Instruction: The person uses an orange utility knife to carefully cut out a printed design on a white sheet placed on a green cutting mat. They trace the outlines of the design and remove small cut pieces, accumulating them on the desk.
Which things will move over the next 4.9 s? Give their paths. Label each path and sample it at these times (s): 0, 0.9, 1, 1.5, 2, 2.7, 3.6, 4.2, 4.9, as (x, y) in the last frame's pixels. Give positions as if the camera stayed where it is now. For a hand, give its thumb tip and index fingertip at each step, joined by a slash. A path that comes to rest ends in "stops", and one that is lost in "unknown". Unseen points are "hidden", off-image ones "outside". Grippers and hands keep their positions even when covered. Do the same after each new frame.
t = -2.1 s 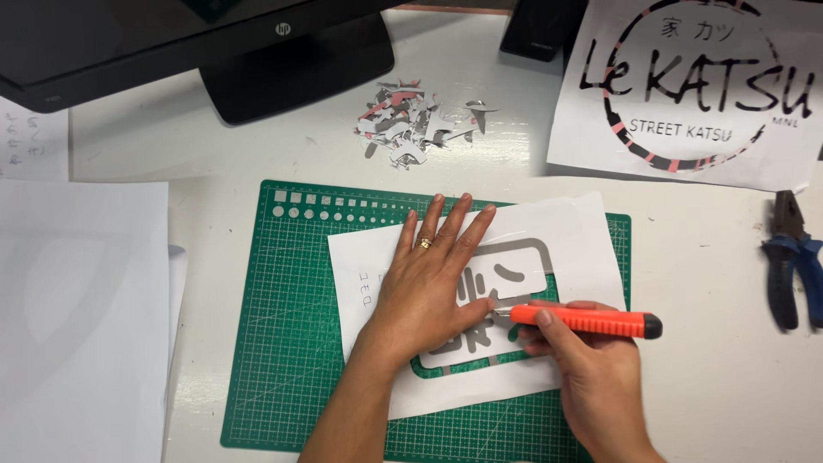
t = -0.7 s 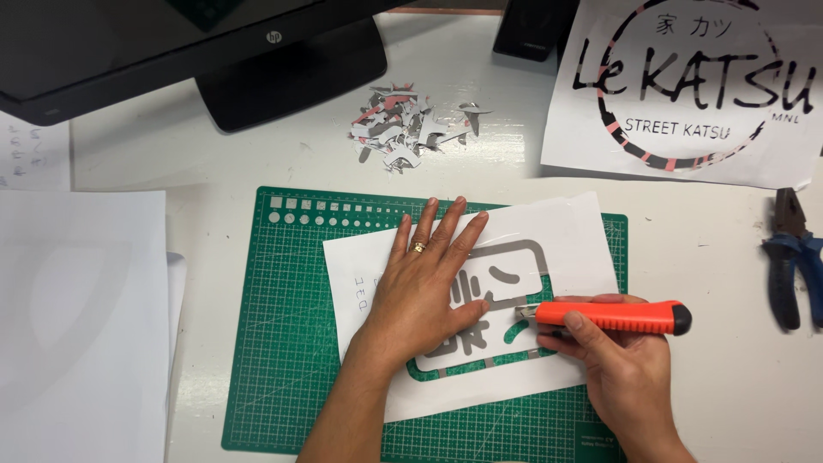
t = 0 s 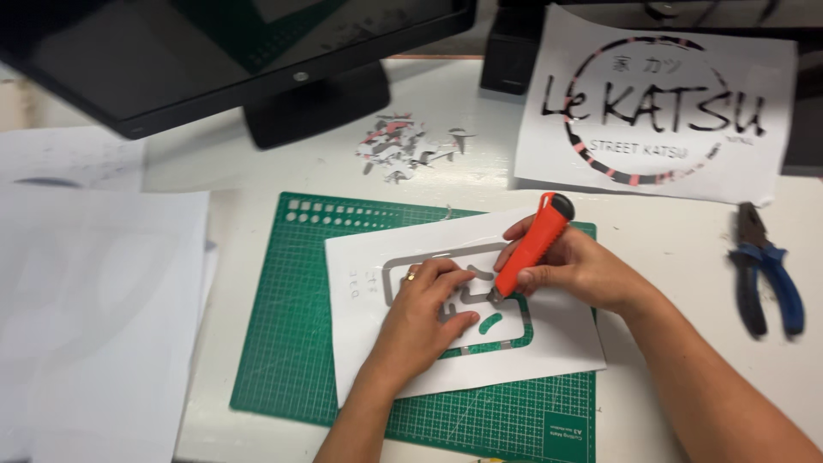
orange utility knife: (532, 247) (540, 242) (540, 240) (537, 233) (542, 232) (561, 237) (549, 291) (542, 310) (499, 350)
white sheet with gray character design: (460, 304) (458, 308) (458, 308) (458, 308) (458, 308) (455, 304) (439, 314) stops
left hand: (475, 322)/(472, 277) (465, 309)/(458, 289) (464, 309)/(461, 291) (460, 307)/(455, 278) (454, 304)/(461, 295) (437, 244)/(425, 206) (467, 275)/(462, 203) (466, 285)/(463, 206) (467, 285)/(466, 209)
right hand: (520, 278)/(513, 238) (540, 263)/(519, 231) (540, 263)/(519, 231) (536, 253)/(521, 224) (539, 252)/(524, 224) (555, 244)/(556, 236) (507, 284)/(515, 269) (498, 299)/(510, 284) (473, 325)/(484, 311)

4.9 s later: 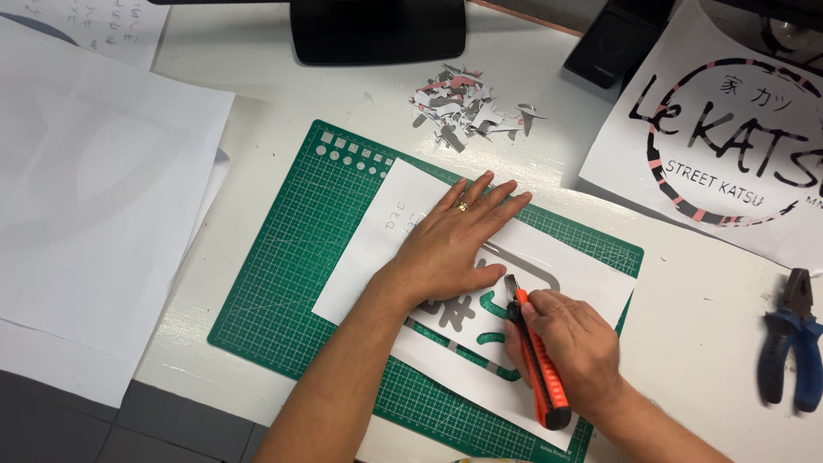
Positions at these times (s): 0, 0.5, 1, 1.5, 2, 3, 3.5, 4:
orange utility knife: (536, 354) (571, 344) (543, 347) (528, 360) (571, 355) (600, 299) (614, 296) (610, 283)
left hand: (505, 275)/(528, 195) (499, 280)/(529, 197) (498, 280)/(530, 198) (498, 281)/(530, 200) (497, 280)/(527, 203) (501, 277)/(530, 206) (522, 296)/(536, 212) (524, 303)/(538, 207)
right hand: (510, 321)/(530, 310) (527, 313)/(555, 301) (508, 314)/(539, 304) (505, 328)/(523, 316) (531, 334)/(545, 319) (555, 310)/(551, 285) (564, 294)/(563, 293) (572, 289)/(590, 271)

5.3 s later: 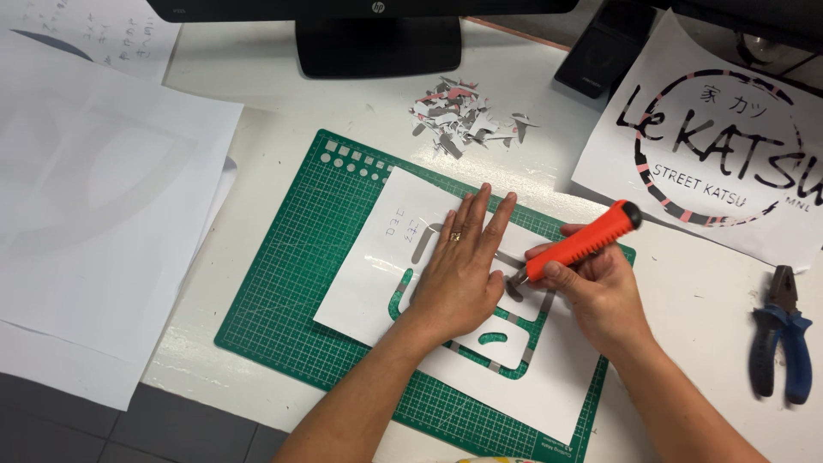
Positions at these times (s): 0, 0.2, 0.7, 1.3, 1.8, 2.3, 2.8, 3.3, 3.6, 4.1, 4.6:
orange utility knife: (577, 244) (576, 245) (574, 240) (582, 237) (566, 339) (578, 351) (600, 330) (589, 343) (573, 358) (529, 365) (540, 365)
left hand: (491, 273)/(509, 193) (490, 271)/(508, 194) (493, 272)/(509, 194) (497, 276)/(508, 194) (502, 277)/(506, 195) (501, 278)/(508, 197) (511, 283)/(515, 197) (510, 292)/(521, 197) (509, 289)/(521, 196) (512, 290)/(521, 197) (513, 290)/(523, 204)
right hand: (553, 261)/(564, 232) (548, 262)/(563, 231) (539, 258)/(559, 238) (539, 254)/(547, 252) (531, 318)/(536, 289) (539, 330)/(540, 300) (559, 324)/(547, 298) (549, 334)/(546, 296) (535, 338)/(543, 300) (512, 336)/(535, 312) (520, 332)/(539, 309)

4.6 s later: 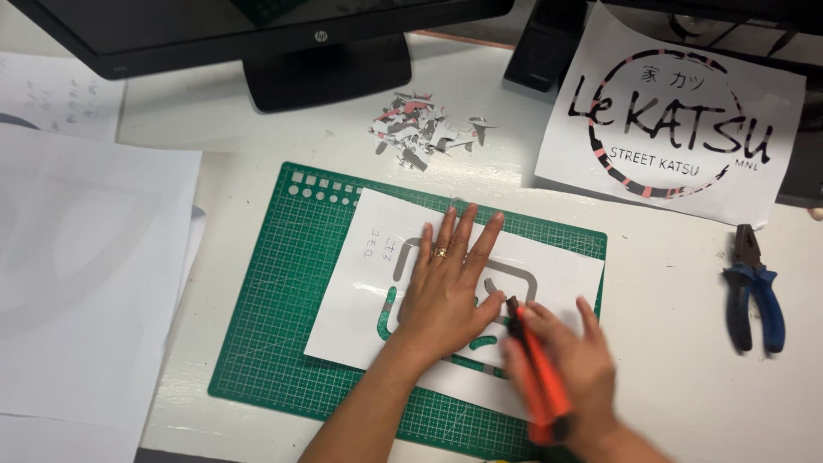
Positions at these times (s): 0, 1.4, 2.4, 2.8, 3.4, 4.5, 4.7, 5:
orange utility knife: (538, 370) (597, 253) (613, 222) (617, 228) (585, 322) (621, 287) (609, 256) (579, 286)
white sheet with gray character design: (453, 306) (453, 306) (454, 284) (459, 271) (449, 264) (455, 275) stops
left hand: (501, 298)/(496, 213) (375, 180)/(355, 164) (339, 210)/(329, 192) (388, 196)/(365, 150) (494, 301)/(485, 255) (489, 305)/(493, 272) (488, 316)/(495, 289) (482, 328)/(492, 317)
right hand: (514, 339)/(529, 313) (562, 243)/(556, 244) (583, 202)/(574, 193) (584, 215)/(576, 203) (543, 321)/(533, 296) (568, 298)/(553, 273) (583, 276)/(572, 259) (548, 315)/(551, 287)

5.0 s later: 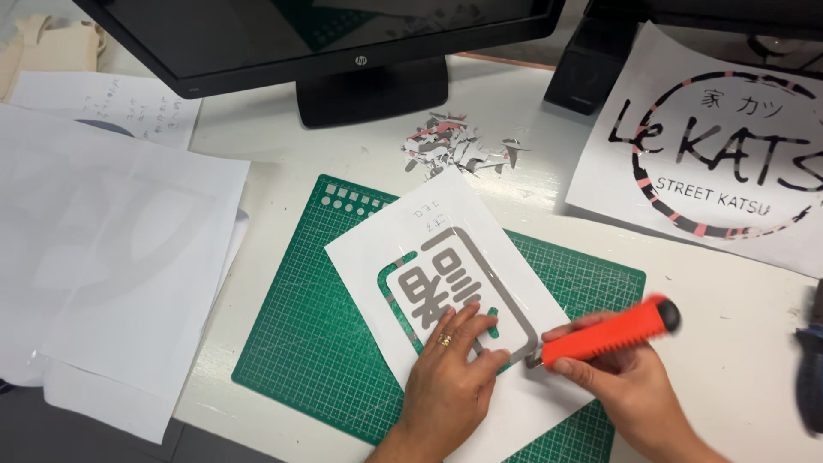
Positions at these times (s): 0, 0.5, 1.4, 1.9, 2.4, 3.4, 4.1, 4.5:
orange utility knife: (604, 334) (599, 342) (602, 320) (621, 383) (606, 397) (575, 461) (534, 461) (638, 345)
right hand: (566, 361)/(574, 331) (553, 361)/(568, 336) (562, 344)/(575, 312) (573, 360)/(572, 352) (549, 366)/(561, 359) (536, 413)/(553, 403) (513, 415)/(543, 413) (592, 357)/(584, 334)

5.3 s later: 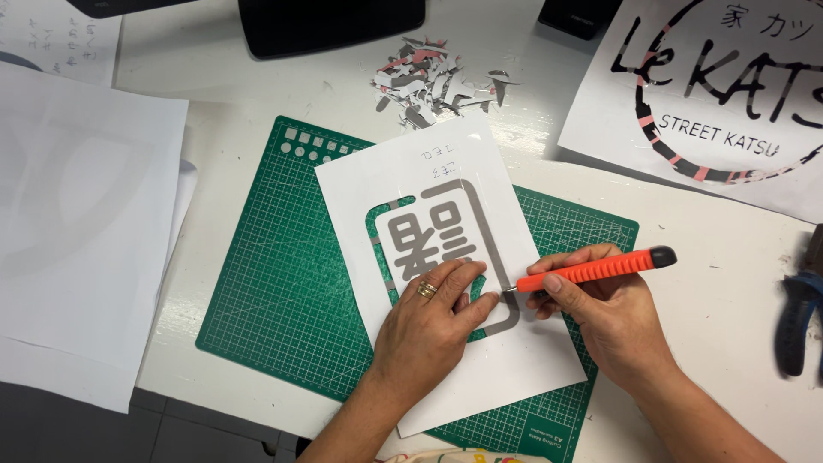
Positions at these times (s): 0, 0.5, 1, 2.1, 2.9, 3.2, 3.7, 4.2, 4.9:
orange utility knife: (593, 270) (593, 270) (595, 271) (576, 380) (556, 407) (655, 375) (612, 337) (600, 337) (608, 322)
left hand: (469, 304)/(492, 297) (472, 305)/(493, 297) (472, 307)/(495, 299) (465, 316)/(500, 303) (467, 314)/(500, 301) (464, 300)/(492, 281) (474, 337)/(484, 339) (475, 331)/(483, 338) (477, 342)/(492, 340)
right hand: (554, 277)/(570, 264) (555, 277)/(571, 264) (559, 278)/(576, 263) (535, 351)/(539, 325) (524, 378)/(535, 348) (587, 350)/(595, 315) (569, 345)/(586, 320) (546, 345)/(573, 322) (559, 328)/(576, 310)

